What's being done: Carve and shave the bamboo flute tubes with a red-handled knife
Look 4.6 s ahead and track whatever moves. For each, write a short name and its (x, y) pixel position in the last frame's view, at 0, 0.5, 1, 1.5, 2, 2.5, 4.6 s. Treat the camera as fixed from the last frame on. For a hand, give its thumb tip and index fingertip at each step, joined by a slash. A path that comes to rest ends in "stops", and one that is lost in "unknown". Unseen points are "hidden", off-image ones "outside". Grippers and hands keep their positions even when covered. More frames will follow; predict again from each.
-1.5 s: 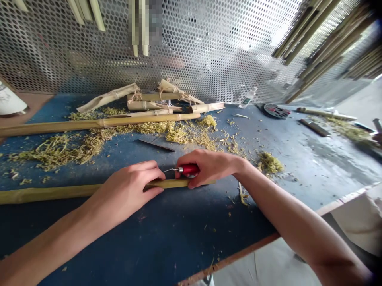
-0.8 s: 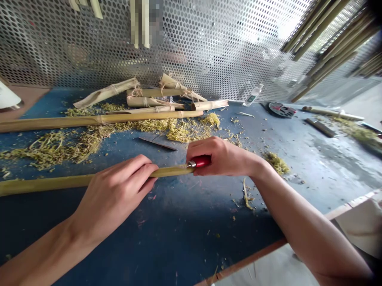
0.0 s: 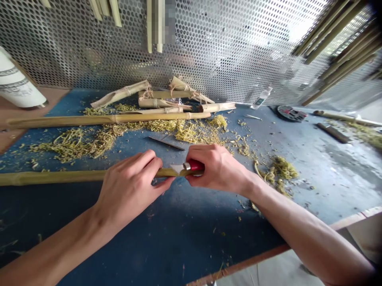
long green bamboo tube: (75, 176) (78, 179) (80, 183) (80, 177) (80, 176) (77, 177) (71, 178)
red-handled knife: (190, 168) (191, 170) (184, 172) (183, 164) (193, 168) (185, 174) hidden
left hand: (169, 171)/(159, 174) (170, 180)/(158, 184) (171, 184)/(158, 187) (162, 179)/(156, 180) (163, 178)/(171, 184) (164, 179)/(171, 184) (164, 183)/(153, 186)
right hand: (191, 176)/(198, 171) (189, 185)/(200, 179) (179, 185)/(186, 182) (176, 181)/(190, 177) (192, 170)/(206, 178) (187, 175)/(197, 184) (195, 176)/(189, 174)

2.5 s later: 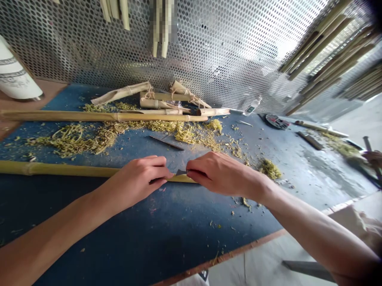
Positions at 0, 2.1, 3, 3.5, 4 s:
long green bamboo tube: (84, 171) (75, 172) stops
red-handled knife: (186, 172) hidden hidden (223, 196) hidden
left hand: (166, 176)/(172, 181) (166, 179)/(155, 182) (166, 179)/(156, 184) (165, 180)/(155, 181) (166, 180)/(152, 183)
right hand: (188, 172)/(197, 181) (194, 174)/(189, 172) (188, 171)/(187, 163) (180, 197)/(187, 187) (190, 171)/(187, 163)

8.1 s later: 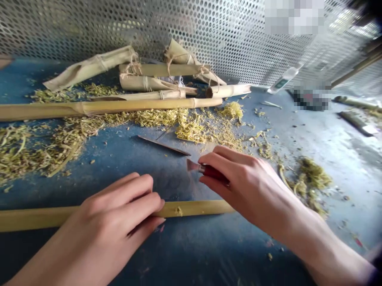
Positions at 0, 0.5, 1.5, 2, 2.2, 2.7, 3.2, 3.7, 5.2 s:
long green bamboo tube: (48, 218) outside (0, 236) (6, 232) (13, 230) outside outside outside outside
red-handled knife: (209, 171) (213, 174) (213, 174) (213, 174) (213, 174) (220, 150) (248, 228) (216, 233) (210, 221)
thin dark metal blade tool: (164, 146) (164, 146) (164, 146) (164, 146) (164, 146) (171, 155) (157, 216) stops
left hand: (158, 205)/(160, 212) (165, 210)/(146, 223) (160, 207)/(146, 220) (158, 206)/(148, 218) (158, 206)/(148, 217) (153, 210)/(143, 213) (148, 211)/(139, 213) (151, 211)/(135, 214) (148, 212)/(126, 216)
right hand: (203, 174)/(205, 177) (179, 215)/(182, 223) (203, 185)/(194, 194) (181, 196)/(182, 205) (209, 156)/(211, 168) (213, 164)/(212, 163) (245, 221)/(238, 221) (212, 235)/(204, 237) (204, 222)/(199, 222)

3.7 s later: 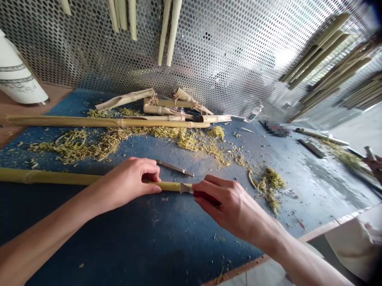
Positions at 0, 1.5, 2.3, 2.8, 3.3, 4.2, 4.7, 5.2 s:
long green bamboo tube: (81, 180) (79, 178) (76, 179) (77, 178) (75, 179) (37, 176) (37, 179) (34, 178)
red-handled knife: (201, 194) (197, 189) (194, 188) (194, 188) (192, 187) (191, 186) (180, 188) (186, 186)
left hand: (162, 186)/(151, 187) (160, 186)/(147, 186) (160, 186)/(147, 186) (158, 185)/(146, 185) (157, 185)/(144, 184) (123, 178)/(117, 184) (123, 180)/(113, 185) (124, 181)/(114, 187)
right hand: (198, 196)/(194, 199) (194, 191)/(192, 191) (191, 193)/(192, 191) (189, 191)/(191, 191) (188, 190)/(190, 192) (187, 189)/(190, 190) (179, 190)/(183, 192) (173, 186)/(176, 187)

